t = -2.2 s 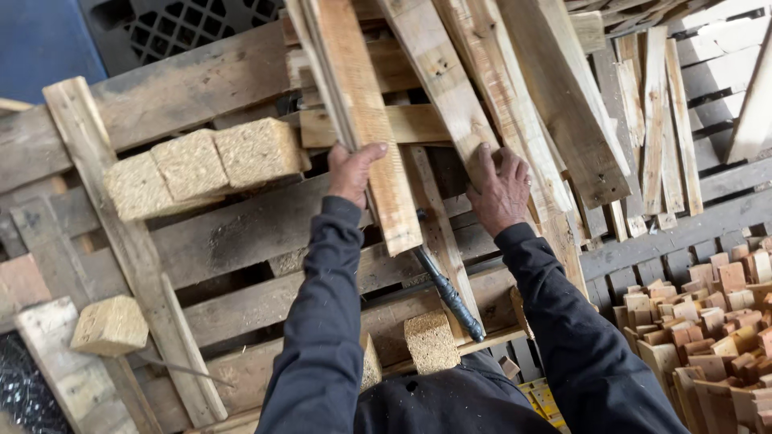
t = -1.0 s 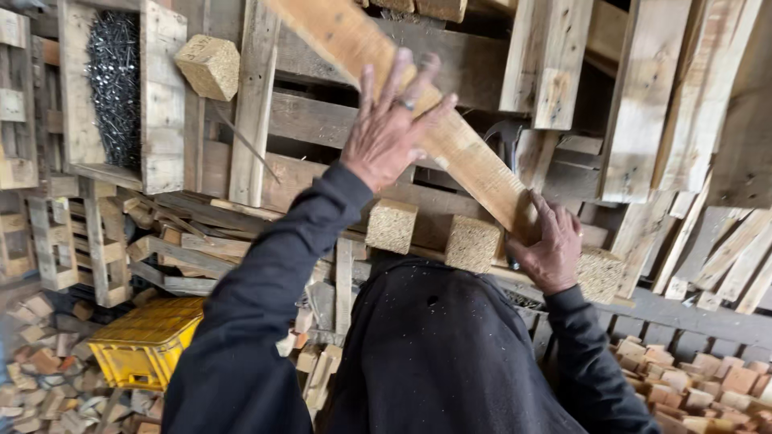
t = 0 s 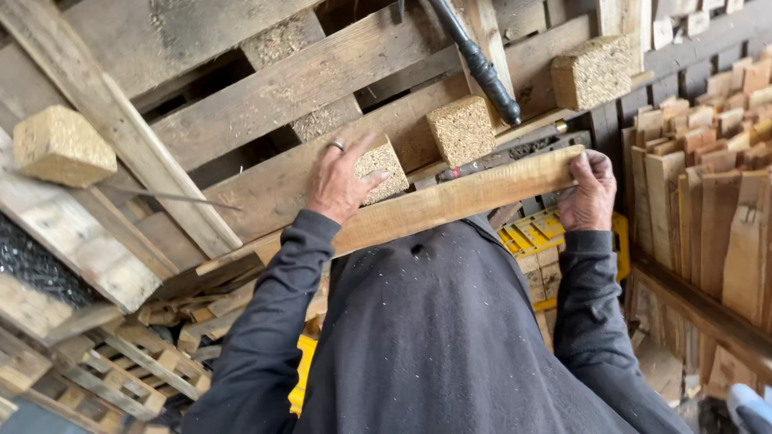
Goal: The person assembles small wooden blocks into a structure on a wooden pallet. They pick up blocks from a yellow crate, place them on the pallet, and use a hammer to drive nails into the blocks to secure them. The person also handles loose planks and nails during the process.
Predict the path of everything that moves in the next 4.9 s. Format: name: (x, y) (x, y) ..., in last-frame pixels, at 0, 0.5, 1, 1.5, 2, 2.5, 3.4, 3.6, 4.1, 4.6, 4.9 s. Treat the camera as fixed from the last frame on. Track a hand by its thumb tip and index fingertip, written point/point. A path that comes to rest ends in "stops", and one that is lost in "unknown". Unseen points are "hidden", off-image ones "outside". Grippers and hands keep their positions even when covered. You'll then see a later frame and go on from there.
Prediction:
thin orange-brown wooden plank: (428, 207) (471, 198) (453, 139) (422, 145) (407, 139) (408, 141) (412, 147) (413, 146) (417, 146) (456, 101) (456, 101)
chipboard block: (379, 169) (324, 188) (292, 187) stops
left hand: (396, 181)/(375, 130) (341, 220)/(318, 154) (430, 187)/(424, 134) (504, 160)/(513, 111) (538, 131)/(556, 78) (532, 131)/(549, 79) (541, 129)/(557, 79) (542, 127)/(559, 78) (549, 124)/(562, 70) (469, 216)/(458, 196) (182, 274)/(164, 270)
right hand: (581, 153)/(586, 154) (634, 142)/(638, 148) (650, 63)/(649, 69) (553, 133)/(608, 91) (502, 125)/(575, 97) (509, 125)/(581, 97) (514, 118)/(581, 94) (512, 120)/(582, 94) (527, 113)/(589, 90) (470, 209)/(458, 193) (330, 212)/(315, 209)

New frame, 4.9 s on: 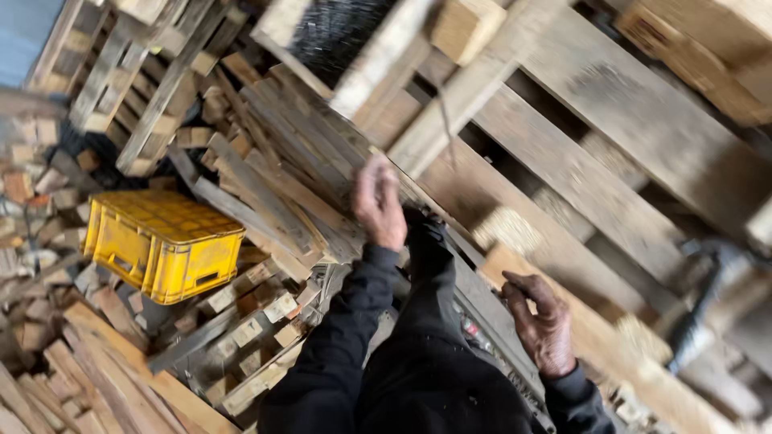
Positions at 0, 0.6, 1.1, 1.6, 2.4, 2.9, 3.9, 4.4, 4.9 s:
thin orange-brown wooden plank: (615, 356) (615, 356) (615, 356) (615, 356) (615, 356) (615, 356) (615, 356) (615, 356) (568, 408)
handful of steel nails: hidden hidden (302, 74) (340, 5) (324, 47) (336, 29) (347, 66) (561, 128) (521, 319)
left hand: (388, 174)/(382, 156) (288, 65)/(286, 57) (294, 59)/(290, 52) (295, 4)/(302, 4) (289, 13)/(308, 22) (318, 3)/outside (316, 32)/(328, 36) (557, 117)/(559, 126) (529, 336)/(521, 327)
right hand: (509, 290)/(505, 275) (324, 76)/(315, 48) (320, 75)/(313, 59) (347, 16)/(346, 10) (364, 42)/(368, 38) (339, 9)/(337, 4) outside (566, 139)/(562, 144) (651, 416)/(667, 429)

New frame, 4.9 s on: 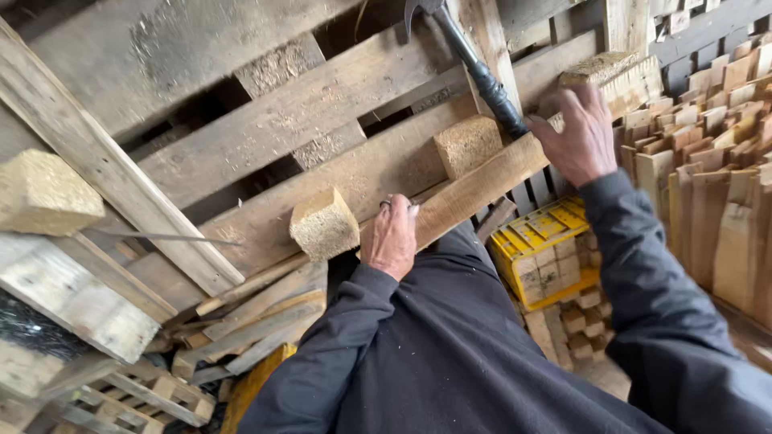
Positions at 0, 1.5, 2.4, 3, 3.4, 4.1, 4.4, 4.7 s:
thin orange-brown wooden plank: (513, 166) (480, 162) (479, 171) (485, 163) (491, 152) (484, 161) (485, 163) (513, 164)
claw hammer with dark handle: (468, 60) (426, 61) (693, 146) (641, 116) (625, 91) (618, 103) (621, 105) (652, 138)
handful of steel nails: (404, 207) (470, 150) (450, 155) hidden hidden hidden hidden (472, 163)
left hand: (422, 209)/(412, 210) (473, 149)/(468, 141) (455, 104)/(452, 125) (498, 165)/(481, 130) (493, 152)/(475, 117) (467, 149)/(454, 140) (459, 149)/(451, 137) (493, 141)/(495, 124)
right hand: (545, 119)/(562, 112) (460, 97)/(461, 67) (630, 154)/(640, 159) (600, 124)/(610, 120) (597, 103)/(606, 103) (590, 108)/(599, 110) (593, 109)/(600, 112) (614, 154)/(615, 159)

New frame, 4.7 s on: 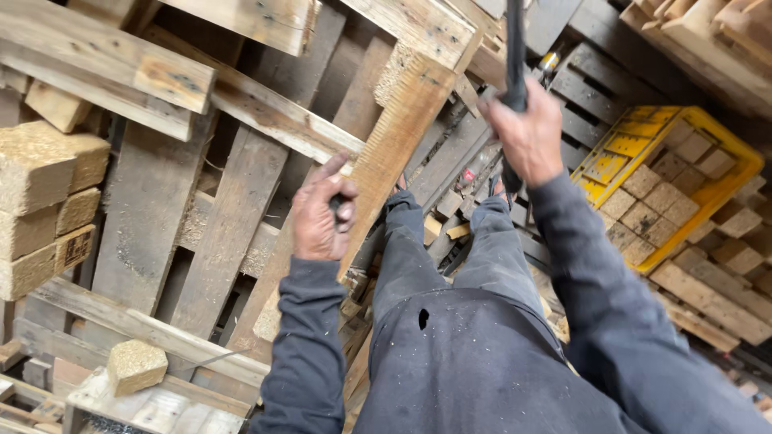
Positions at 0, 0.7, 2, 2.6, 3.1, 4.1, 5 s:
claw hammer with dark handle: (515, 60) (552, 236) (500, 221) (496, 250) (509, 186) (495, 134) (543, 103)
handful of steel nails: (338, 207) hidden hidden hidden hidden (391, 77) (391, 82)
left hand: (339, 180)/(345, 158) (303, 149)/(307, 152) (375, 128)/(378, 130) (394, 149)/(379, 146) (337, 108)/(343, 107) (429, 67)/(422, 53) (391, 66)/(389, 56)
right hand: (482, 106)/(497, 104) (533, 271)/(543, 278) (483, 249)/(492, 258) (474, 271)/(478, 277) (475, 229)/(485, 221) (494, 190)/(501, 189) (511, 161)/(517, 155)

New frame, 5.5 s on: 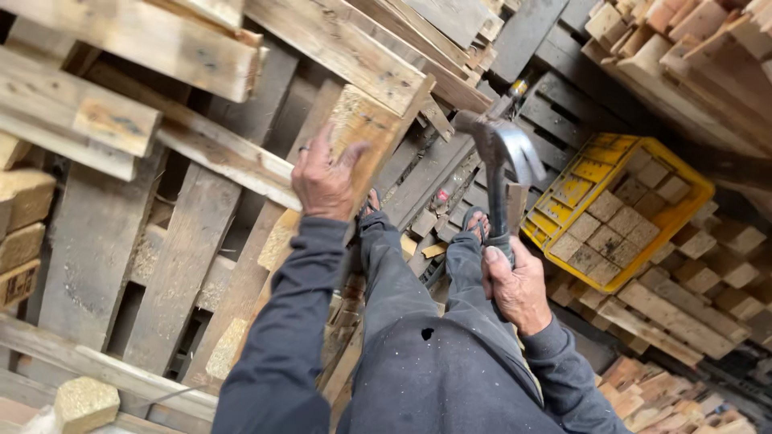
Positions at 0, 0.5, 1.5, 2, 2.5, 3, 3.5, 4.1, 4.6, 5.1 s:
thin orange-brown wooden plank: (314, 235) (317, 241) (317, 236) (314, 240) (305, 244) (302, 246) (306, 245) (311, 253) (300, 247) (300, 247)
claw hammer with dark handle: (497, 193) (462, 191) (445, 184) (446, 184) (524, 131) (560, 62) (497, 99) (463, 131) (431, 173) (436, 176)
handful of steel nails: hidden hidden hidden hidden (351, 147) (333, 140) (333, 137) (334, 138) (323, 156) (356, 167)
left hand: (365, 146)/(330, 124) (382, 167)/(332, 127) (386, 164)/(337, 132) (394, 153)/(346, 129) (359, 130)/(346, 126) (330, 121)/(335, 124) (334, 119)/(335, 119) (339, 118)/(337, 120) (303, 122)/(313, 126) (342, 128)/(352, 144)
right hand: (489, 249)/(484, 255) (461, 240)/(458, 251) (446, 236)/(447, 236) (448, 233)/(454, 233) (509, 194)/(500, 200) (528, 159)/(527, 160) (476, 173)/(487, 208) (457, 197)/(461, 200) (434, 224)/(442, 226) (436, 227)/(446, 236)

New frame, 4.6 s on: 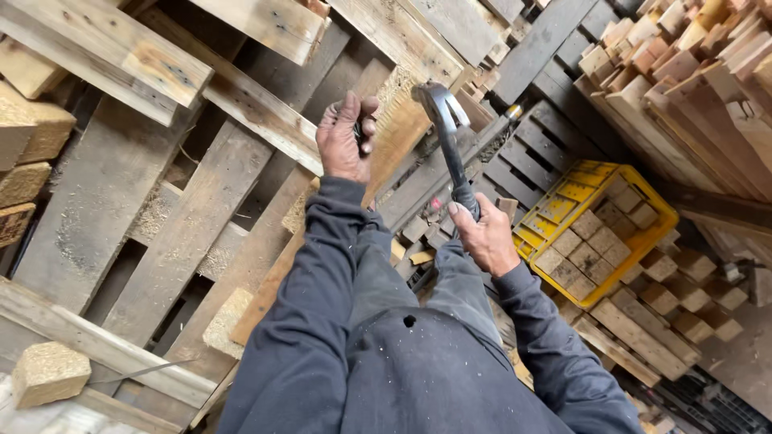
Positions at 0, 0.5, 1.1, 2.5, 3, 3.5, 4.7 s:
thin orange-brown wooden plank: (326, 217) (326, 217) (330, 215) (326, 225) (326, 225) (326, 225) (330, 200)
claw hammer with dark handle: (455, 163) (459, 166) (492, 187) (762, 105) outside (473, 163) (381, 168)
handful of steel nails: (359, 133) (389, 146) (387, 111) hidden hidden hidden hidden
left hand: (348, 97)/(354, 104) (384, 107)/(387, 126) (423, 117)/(419, 108) (345, 73)/(351, 83) (345, 65)/(354, 85) (338, 60)/(347, 68) (348, 223)/(286, 196)
right hand: (454, 209)/(458, 214) (456, 212)/(461, 224) (470, 231)/(472, 230) (771, 165)/(720, 164) outside/(672, 148) (466, 196)/(475, 210) (404, 221)/(419, 202)

